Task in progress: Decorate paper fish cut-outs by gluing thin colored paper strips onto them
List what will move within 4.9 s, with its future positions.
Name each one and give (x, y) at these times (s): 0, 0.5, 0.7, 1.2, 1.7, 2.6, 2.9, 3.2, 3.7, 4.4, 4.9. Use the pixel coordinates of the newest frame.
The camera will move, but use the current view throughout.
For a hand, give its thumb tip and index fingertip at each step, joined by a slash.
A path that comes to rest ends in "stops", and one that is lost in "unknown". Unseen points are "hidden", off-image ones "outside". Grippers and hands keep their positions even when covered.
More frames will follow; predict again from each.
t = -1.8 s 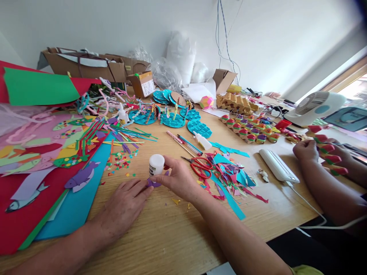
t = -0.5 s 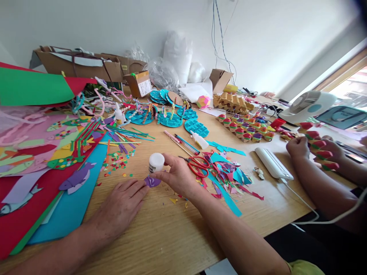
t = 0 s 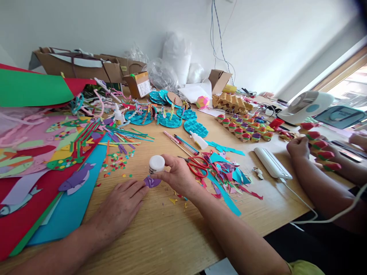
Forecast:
right hand: (150, 173)/(154, 170) (151, 174)/(156, 168) (150, 175)/(154, 169) (151, 179)/(155, 171) (149, 176)/(154, 167) (149, 175)/(154, 167) (154, 176)/(157, 169) (155, 178)/(158, 171) stops

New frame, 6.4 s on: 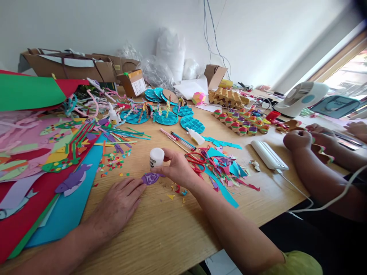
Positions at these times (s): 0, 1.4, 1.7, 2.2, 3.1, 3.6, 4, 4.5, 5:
white glue bottle with black label: (156, 159) (149, 167) (150, 167) (147, 169) (158, 159) (157, 159) (151, 160) stops
right hand: (151, 170)/(155, 163) (146, 179)/(151, 172) (146, 182)/(150, 173) (144, 182)/(149, 173) (152, 173)/(157, 164) (152, 170)/(156, 163) (144, 172)/(149, 164) (142, 176)/(146, 167) (145, 175)/(149, 167)

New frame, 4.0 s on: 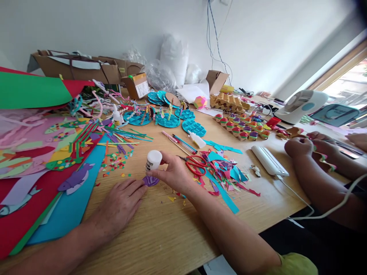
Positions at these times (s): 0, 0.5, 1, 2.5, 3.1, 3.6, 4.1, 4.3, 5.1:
white glue bottle with black label: (153, 161) (150, 164) (153, 163) (158, 161) (153, 164) (172, 150) (155, 165) (153, 165) (161, 159)
right hand: (147, 173)/(151, 165) (144, 177)/(149, 169) (147, 176)/(151, 168) (153, 173)/(156, 165) (149, 177)/(153, 168) (165, 158)/(166, 151) (147, 181)/(150, 169) (146, 179)/(150, 169) (155, 171)/(156, 162)

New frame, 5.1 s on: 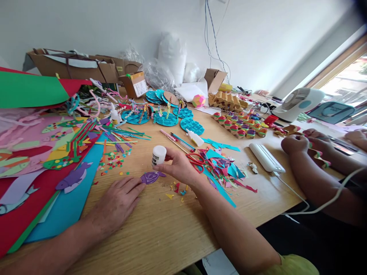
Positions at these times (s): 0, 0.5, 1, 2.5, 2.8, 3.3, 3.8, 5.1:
white glue bottle with black label: (158, 157) (157, 159) (153, 161) (166, 153) (171, 141) (181, 132) (179, 133) (182, 135)
left hand: (140, 194)/(146, 186) (140, 194)/(145, 186) (139, 194)/(146, 187) (163, 150)/(164, 150) (162, 150)/(167, 152) unknown
right hand: (152, 168)/(154, 160) (152, 171)/(153, 162) (147, 173)/(149, 164) (171, 160)/(170, 150) (174, 150)/(177, 145) (183, 137)/(186, 135) (182, 136)/(185, 135) (122, 242)/(127, 240)

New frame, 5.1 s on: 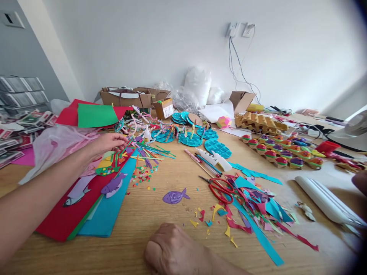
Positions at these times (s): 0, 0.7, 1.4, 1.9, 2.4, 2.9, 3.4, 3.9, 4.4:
thin orange paper strip: hidden hidden hidden hidden hidden (154, 136) (154, 136) (185, 196) (169, 201)
left hand: (127, 142)/(128, 142) (146, 147)/(147, 145) (146, 145)/(146, 141) (154, 150)/(154, 154) (153, 151)/(153, 154) (156, 140)/(153, 139) (156, 138)/(153, 137) (174, 192)/(176, 198) (177, 196)/(178, 198)
right hand: (147, 261)/(150, 261) (146, 266)/(152, 260) (147, 263)/(155, 257) (147, 262)/(153, 259) (148, 260)/(150, 259) (147, 262)/(156, 259) (162, 226)/(155, 230) (178, 199)/(182, 199) (180, 191)/(182, 196)

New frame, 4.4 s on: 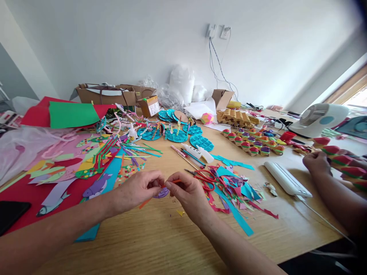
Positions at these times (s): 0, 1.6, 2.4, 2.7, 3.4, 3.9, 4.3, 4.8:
thin orange paper strip: (155, 194) (166, 156) stops
thin light green paper strip: hidden hidden hidden (130, 139) (141, 128) (166, 193) (168, 189) (165, 196)
left hand: (162, 189)/(163, 191) (134, 151)/(135, 153) (128, 149)/(129, 150) (133, 143)/(132, 144) (144, 132)/(142, 135) (161, 183)/(161, 191) (159, 188)/(160, 196) (153, 187)/(153, 193)
right hand: (164, 184)/(167, 189) (176, 162)/(173, 156) (175, 179)/(170, 179) (175, 176)/(170, 177) (177, 169)/(174, 172) (170, 180)/(172, 190) (171, 193)/(175, 201) (174, 207)/(169, 207)

